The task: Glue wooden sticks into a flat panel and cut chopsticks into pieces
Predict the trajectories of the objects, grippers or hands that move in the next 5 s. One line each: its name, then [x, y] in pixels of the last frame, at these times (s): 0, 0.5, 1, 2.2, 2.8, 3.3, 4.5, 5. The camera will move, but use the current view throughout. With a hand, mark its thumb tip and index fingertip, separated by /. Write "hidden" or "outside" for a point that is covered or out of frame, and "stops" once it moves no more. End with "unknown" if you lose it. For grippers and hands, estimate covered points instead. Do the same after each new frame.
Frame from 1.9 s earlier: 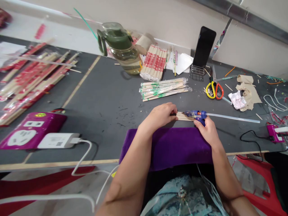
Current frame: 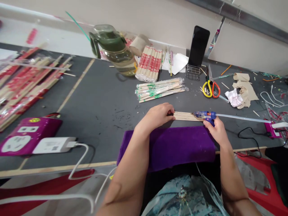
blue hot glue gun: [207, 116] [211, 117] [219, 117] [239, 112] stops
right hand: [204, 121]/[205, 117] [207, 122]/[208, 118] [214, 122]/[214, 122] [236, 112]/[238, 113] [207, 121]/[205, 117] [206, 121]/[204, 117] [205, 121]/[203, 117] [208, 114]/[207, 108]

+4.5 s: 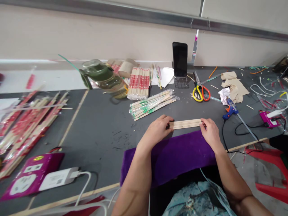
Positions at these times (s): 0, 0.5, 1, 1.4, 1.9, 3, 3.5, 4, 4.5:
flat wooden stick panel: [186, 124] [184, 120] [184, 114] [181, 110] [182, 111] [175, 102] [173, 101] [176, 103] [180, 112]
left hand: [172, 129]/[174, 123] [172, 129]/[171, 125] [173, 120]/[167, 116] [167, 110]/[163, 109] [168, 110]/[165, 107] [162, 108]/[159, 106] [159, 108]/[157, 106] [162, 108]/[159, 105] [169, 111]/[167, 110]
right hand: [202, 124]/[199, 121] [201, 118]/[200, 112] [202, 112]/[203, 109] [200, 113]/[200, 109] [199, 113]/[200, 110] [208, 112]/[206, 113] [188, 122]/[187, 124] [238, 155]/[239, 155] [202, 112]/[199, 108]

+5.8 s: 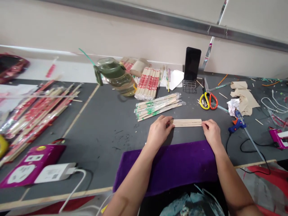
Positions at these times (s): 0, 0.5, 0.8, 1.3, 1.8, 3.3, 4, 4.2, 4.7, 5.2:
left hand: [173, 125]/[174, 120] [179, 125]/[180, 124] [179, 126]/[180, 127] [179, 125]/[180, 126] [172, 119]/[175, 119] [179, 125]/[177, 120] [177, 128]/[178, 124] [171, 118]/[169, 116] [175, 121]/[175, 116] [171, 118]/[171, 115]
right hand: [203, 124]/[200, 125] [204, 124]/[200, 120] [204, 124]/[198, 121] [203, 124]/[198, 122] [204, 123]/[201, 122] [190, 126]/[189, 127] [206, 135]/[206, 145] [227, 144]/[233, 156] [246, 160]/[245, 160] [182, 132]/[181, 132]

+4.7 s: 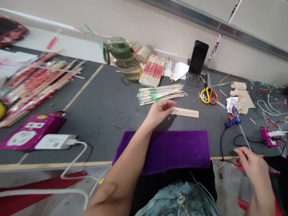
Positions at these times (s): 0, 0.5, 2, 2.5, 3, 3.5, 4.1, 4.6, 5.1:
left hand: [175, 110]/[176, 105] [173, 105]/[172, 103] [172, 105]/[174, 104] [174, 106]/[176, 105] [173, 106]/[176, 105] [172, 107]/[174, 104] [169, 109]/[170, 108] [168, 112]/[168, 108] [175, 105]/[172, 106]
right hand: [237, 152]/[236, 153] [180, 122]/[180, 122] [216, 162]/[214, 166] [242, 171]/[246, 187] [193, 156]/[192, 152] [232, 181]/[238, 198] [196, 119]/[197, 119] [196, 117]/[196, 113] [201, 110]/[203, 108]

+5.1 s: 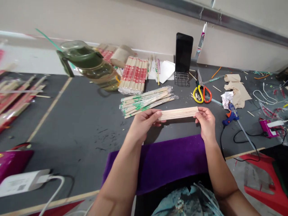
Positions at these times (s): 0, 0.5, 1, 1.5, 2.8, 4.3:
flat wooden stick panel: [179, 113] [179, 115] [183, 119] stops
blue hot glue gun: [232, 115] [232, 115] [232, 115] [232, 115] [232, 115] [245, 114]
left hand: [165, 113]/[163, 113] [167, 116]/[164, 113] [171, 121]/[171, 120] [173, 124]/[173, 123] [176, 123]/[174, 124] [176, 122]/[174, 124]
right hand: [195, 112]/[197, 109] [197, 112]/[197, 110] [198, 116]/[197, 114] [195, 120]/[193, 115] [195, 120]/[194, 118] [237, 115]/[238, 113]

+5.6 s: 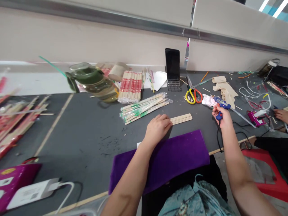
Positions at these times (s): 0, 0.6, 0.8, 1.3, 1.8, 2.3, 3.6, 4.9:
blue hot glue gun: [222, 106] [220, 111] [221, 111] [223, 111] [201, 120] [191, 120] [197, 116] [201, 116]
crumpled white tissue: [208, 101] [210, 101] [211, 102] [215, 102] stops
right hand: [216, 107]/[217, 106] [214, 111]/[216, 109] [217, 111]/[218, 109] [219, 114]/[220, 111] [196, 124]/[195, 127] [187, 124]/[190, 130] [192, 120]/[199, 127] [196, 119]/[202, 127]

